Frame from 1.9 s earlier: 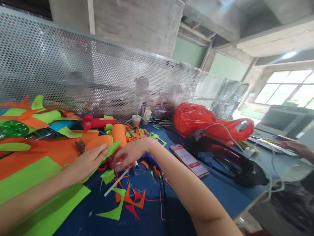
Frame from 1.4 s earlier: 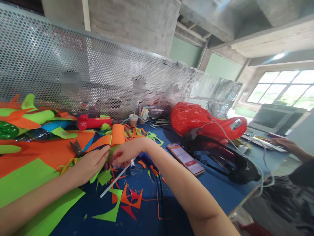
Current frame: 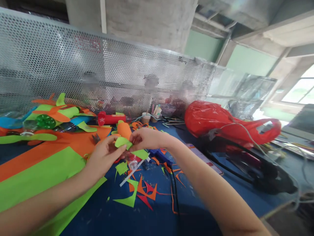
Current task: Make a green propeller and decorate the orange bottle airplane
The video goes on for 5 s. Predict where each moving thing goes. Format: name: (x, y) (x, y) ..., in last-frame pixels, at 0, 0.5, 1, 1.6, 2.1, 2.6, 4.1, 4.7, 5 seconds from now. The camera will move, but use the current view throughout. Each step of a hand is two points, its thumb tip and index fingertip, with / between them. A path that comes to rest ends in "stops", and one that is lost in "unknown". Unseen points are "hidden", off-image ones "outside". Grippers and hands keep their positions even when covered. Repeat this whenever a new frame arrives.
green paper propeller: (130, 148) (140, 183) (139, 185) (144, 181) (144, 182) (142, 173) (140, 179) stops
blue hot glue gun: (158, 155) (158, 155) (158, 155) (157, 148) (169, 133) (166, 139) (164, 162) stops
red paper strip: hidden hidden hidden hidden hidden (156, 143) (155, 174) stops
left hand: (128, 144)/(126, 143) (124, 160)/(139, 155) (136, 181)/(139, 164) (139, 195)/(149, 190) (135, 199)/(148, 189) (129, 186)/(143, 180) (133, 188)/(138, 188) (134, 185)/(139, 187) (133, 186)/(139, 190)
right hand: (130, 152)/(131, 147) (148, 170)/(144, 170) (147, 174)/(141, 173) (158, 155)/(161, 151) (168, 139)/(171, 136) (162, 142)/(163, 148) (157, 172)/(175, 178) stops

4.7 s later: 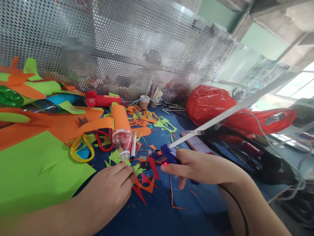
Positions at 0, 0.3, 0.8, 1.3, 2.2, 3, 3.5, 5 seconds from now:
orange bottle airplane: (121, 123) (121, 123) (121, 123) (117, 115) (109, 114) stops
blue hot glue gun: (166, 155) (167, 155) (178, 137) (171, 136) (152, 163) (160, 159) (156, 157) (156, 159)
red paper strip: (154, 168) (155, 169) (164, 146) (153, 144) hidden hidden hidden hidden
left hand: (129, 180)/(135, 180) (128, 181)/(135, 182) (123, 158)/(132, 156) (120, 142)/(129, 132) (121, 136)/(128, 123) (121, 134)/(127, 121) (120, 134)/(126, 120) (119, 132)/(124, 118)
right hand: (159, 170)/(177, 173) (161, 170)/(179, 174) (170, 142)/(181, 155) (160, 141)/(164, 156) (150, 156)/(149, 161) (151, 156)/(150, 155) (153, 155)/(152, 156) (152, 154)/(152, 160)

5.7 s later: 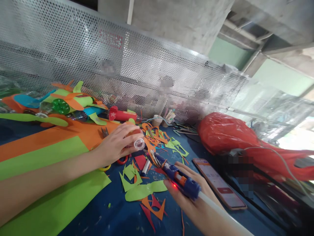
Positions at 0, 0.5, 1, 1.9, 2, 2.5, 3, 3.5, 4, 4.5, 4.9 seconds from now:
green paper propeller: (146, 189) (146, 189) (150, 190) (144, 178) (139, 179) (140, 166) (141, 165) (141, 165) (142, 165) (141, 167) (140, 170)
blue hot glue gun: (180, 178) (177, 164) (186, 171) stops
left hand: (137, 148)/(143, 136) (137, 151)/(143, 140) (136, 155)/(143, 144) (137, 160)/(145, 150) (137, 161)/(145, 150) (133, 161)/(145, 151) (131, 158)/(146, 152) (129, 160)/(145, 152) (126, 160)/(146, 152) (128, 157)/(147, 153) (130, 158)/(146, 157)
right hand: (169, 180)/(167, 181) (184, 175)/(177, 163) (160, 191)/(158, 181) (156, 171)/(153, 174) (151, 172)/(150, 175) (148, 166)/(151, 166) (148, 163)/(151, 164) (149, 162)/(151, 165) (148, 164)/(151, 166) (143, 163)/(151, 162) (138, 174)/(148, 165)

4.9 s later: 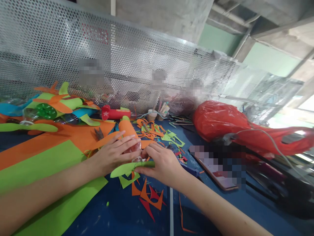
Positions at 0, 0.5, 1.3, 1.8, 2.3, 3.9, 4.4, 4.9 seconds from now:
green paper propeller: (133, 166) (135, 170) (134, 167) (134, 170) (135, 173) (104, 145) hidden hidden
left hand: (126, 155)/(141, 152) (128, 157)/(143, 156) (126, 160)/(141, 150) (130, 156)/(139, 152) (134, 170)/(138, 160) (99, 145)/(105, 141) (119, 138)/(109, 136) (111, 138)/(112, 126)
right hand: (134, 169)/(144, 160) (136, 171)/(146, 164) (140, 169)/(137, 159) (140, 168)/(140, 161) (140, 169)/(139, 161) (139, 174)/(134, 169) (139, 174)/(134, 173) (140, 175)/(135, 174)

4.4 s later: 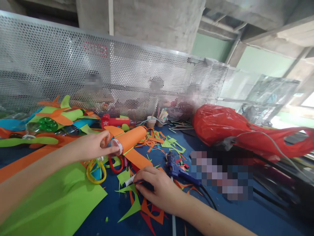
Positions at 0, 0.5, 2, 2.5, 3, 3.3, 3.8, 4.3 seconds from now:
green paper propeller: hidden hidden hidden hidden (94, 164) (107, 158) (106, 173) (99, 185)
orange bottle airplane: (129, 140) (128, 140) hidden hidden (140, 147) (148, 139) (142, 152) (139, 150)
left hand: (118, 147)/(108, 145) (110, 147)/(111, 136) unknown
right hand: (138, 185)/(133, 184) (139, 186)/(134, 185) (155, 156)/(159, 139) (152, 157)/(153, 142) (156, 146)/(148, 141) (161, 135)/(152, 137) (154, 142)/(145, 151) (148, 150)/(143, 152)

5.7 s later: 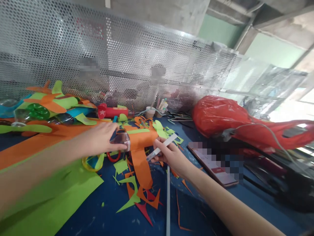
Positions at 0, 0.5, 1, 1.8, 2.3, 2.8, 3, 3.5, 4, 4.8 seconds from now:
green paper propeller: (101, 159) (105, 147) stops
white marker with blue end: (161, 147) (154, 164) (157, 167) (152, 165) (150, 166) (159, 149) (154, 154) (150, 157) (148, 159) (154, 157)
left hand: (128, 146)/(121, 133) (145, 175)/(144, 179) (145, 176)/(151, 181) (147, 174)/(148, 182) (146, 174)/(141, 185) (144, 180)/(142, 176) (141, 190)/(140, 171) (141, 195)/(141, 174) (142, 195)/(142, 173) (142, 196)/(140, 181)
right hand: (154, 139)/(156, 147) (143, 157)/(149, 163) (136, 173)/(148, 169) (143, 156)/(149, 163) (139, 163)/(148, 166) (164, 138)/(162, 146) (151, 146)/(155, 153) (146, 151)/(153, 158) (144, 153)/(151, 160) (152, 152)/(158, 157)

